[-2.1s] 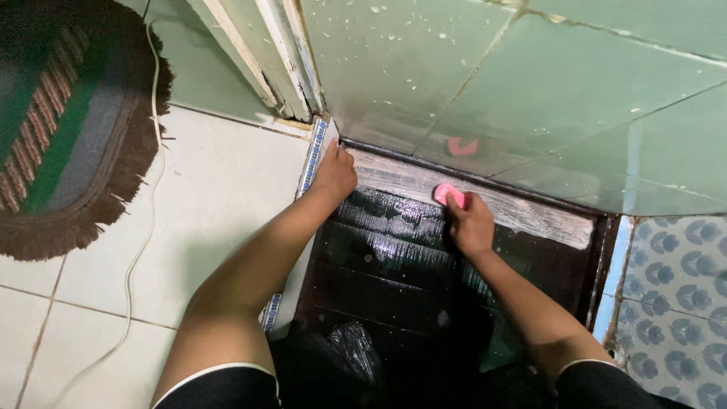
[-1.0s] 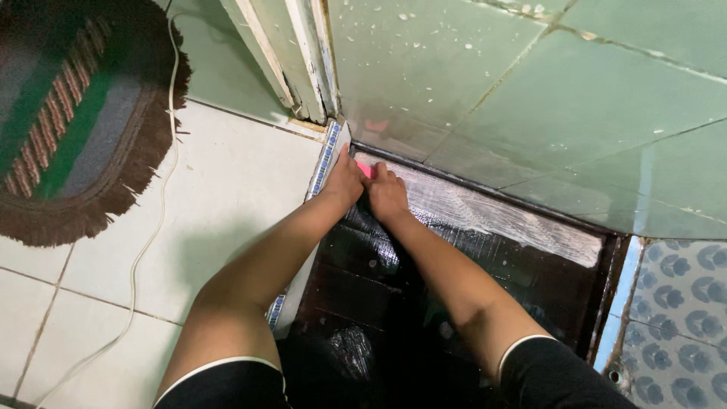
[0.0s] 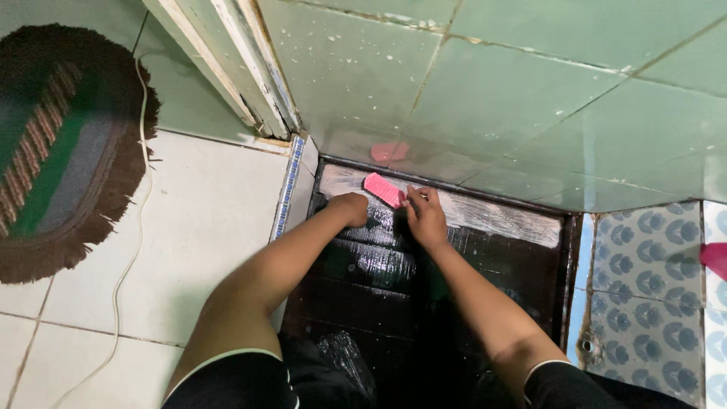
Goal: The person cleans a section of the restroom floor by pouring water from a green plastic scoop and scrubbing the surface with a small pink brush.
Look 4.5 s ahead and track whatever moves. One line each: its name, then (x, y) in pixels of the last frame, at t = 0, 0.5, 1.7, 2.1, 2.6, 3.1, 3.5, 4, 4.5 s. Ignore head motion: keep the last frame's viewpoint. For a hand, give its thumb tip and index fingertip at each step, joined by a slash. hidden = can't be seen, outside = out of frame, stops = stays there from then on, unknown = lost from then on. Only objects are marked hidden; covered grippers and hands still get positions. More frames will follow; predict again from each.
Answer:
small pink scrub brush: (384, 190) (383, 184) (369, 174) (373, 173) (364, 168) (369, 170) (352, 167) (376, 170) (366, 186)
left hand: (364, 217)/(359, 211) (398, 178)/(374, 191) (364, 165)/(368, 168) (374, 168)/(364, 163) (369, 174)/(356, 157) (370, 170)/(357, 161) (354, 165)/(343, 155) (380, 170)/(357, 164) (347, 163)/(341, 164)
right hand: (406, 204)/(409, 187) (437, 215)/(441, 202) (438, 199)/(440, 186) (439, 198)/(442, 185) (432, 195)/(434, 183) (434, 209)/(436, 195) (434, 212)/(435, 196) stops

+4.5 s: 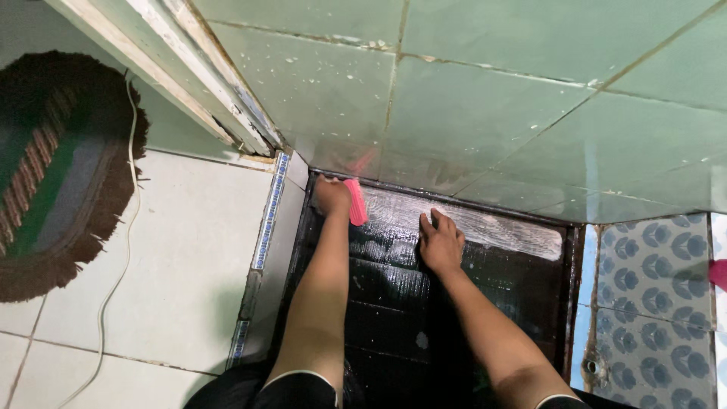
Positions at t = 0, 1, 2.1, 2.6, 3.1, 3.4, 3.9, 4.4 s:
small pink scrub brush: (354, 202) (345, 181) (337, 177) (357, 185) (392, 194) (381, 191) (396, 197) (452, 200)
left hand: (334, 179)/(328, 180) (346, 180)/(342, 175) (340, 180)/(336, 175) (356, 184)/(357, 180) (385, 187)/(387, 189) (388, 180)/(392, 186) (368, 194)/(372, 195) (358, 190)/(359, 186)
right hand: (422, 234)/(422, 213) (419, 236)/(421, 214) (418, 234)/(420, 213) (418, 235)/(421, 214) (414, 236)/(432, 217) (419, 236)/(442, 215) (401, 202)/(393, 207) (458, 198)/(459, 196)

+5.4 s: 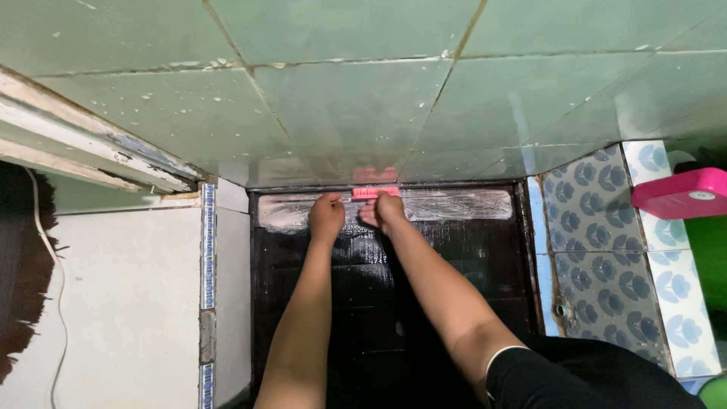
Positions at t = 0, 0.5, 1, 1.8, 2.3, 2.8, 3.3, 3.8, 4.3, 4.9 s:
small pink scrub brush: (375, 192) (441, 195) (486, 196) (468, 196) (495, 192) (483, 191) (442, 199) (414, 202) (494, 190) (482, 195)
left hand: (338, 202)/(338, 197) (363, 206)/(364, 200) (382, 214)/(381, 206) (388, 220)/(390, 212) (386, 224)/(393, 215) stops
right hand: (380, 190)/(369, 201) (443, 190)/(440, 203) (490, 193)/(485, 208) (472, 192)/(464, 206) (500, 186)/(493, 200) (493, 188)/(487, 202) (450, 197)/(446, 210) (421, 204)/(419, 217) (506, 186)/(500, 197) (482, 189)/(505, 192)

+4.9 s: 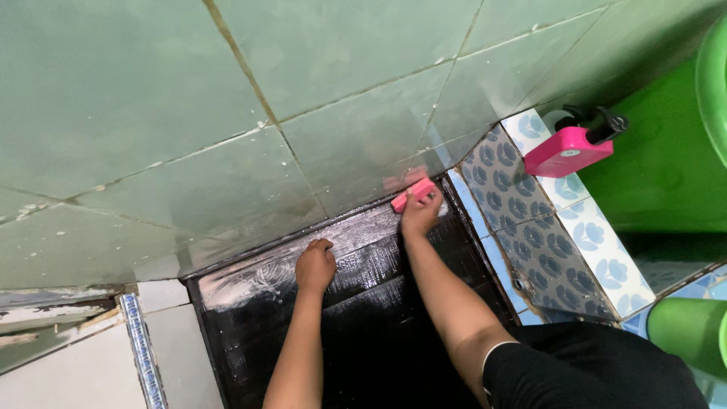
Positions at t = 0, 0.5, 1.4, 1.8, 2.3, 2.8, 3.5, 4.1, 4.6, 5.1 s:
small pink scrub brush: (412, 194) (399, 200) (390, 203) (388, 207) (268, 239) (228, 252) (215, 250) (254, 244) (249, 247) (191, 263)
left hand: (328, 251)/(330, 244) (327, 250)/(329, 244) (334, 254)/(336, 242) (255, 281)/(260, 273) (209, 290)/(213, 279) (204, 300)/(206, 288) (211, 303)/(211, 295) stops
right hand: (410, 189)/(433, 185) (388, 210)/(415, 190) (380, 208)/(400, 190) (378, 217)/(396, 197) (271, 257)/(274, 241) (238, 268)/(228, 252) (235, 259)/(212, 249) (274, 254)/(249, 243) (266, 257)/(244, 248) (212, 271)/(186, 261)

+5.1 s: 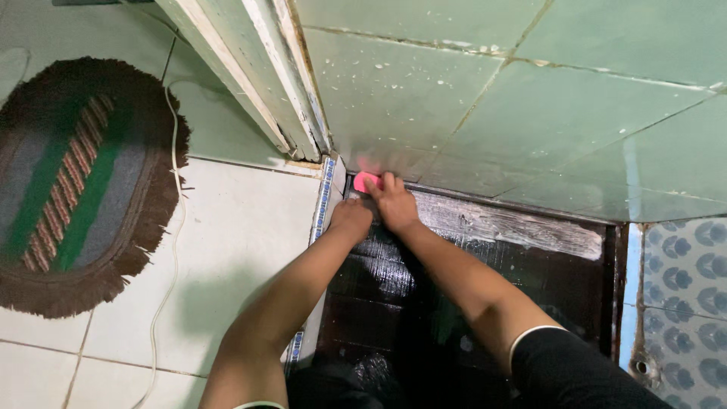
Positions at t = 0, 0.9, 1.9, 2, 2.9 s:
small pink scrub brush: (369, 183) (365, 181) (466, 195) (471, 197) (554, 225)
left hand: (360, 226)/(360, 216) (358, 224)/(359, 214) (358, 228)/(357, 219) (358, 227)/(358, 220) (427, 241)/(429, 232)
right hand: (381, 198)/(367, 179) (377, 198)/(364, 180) (470, 215)/(461, 193) (474, 213)/(469, 191) (557, 244)/(552, 221)

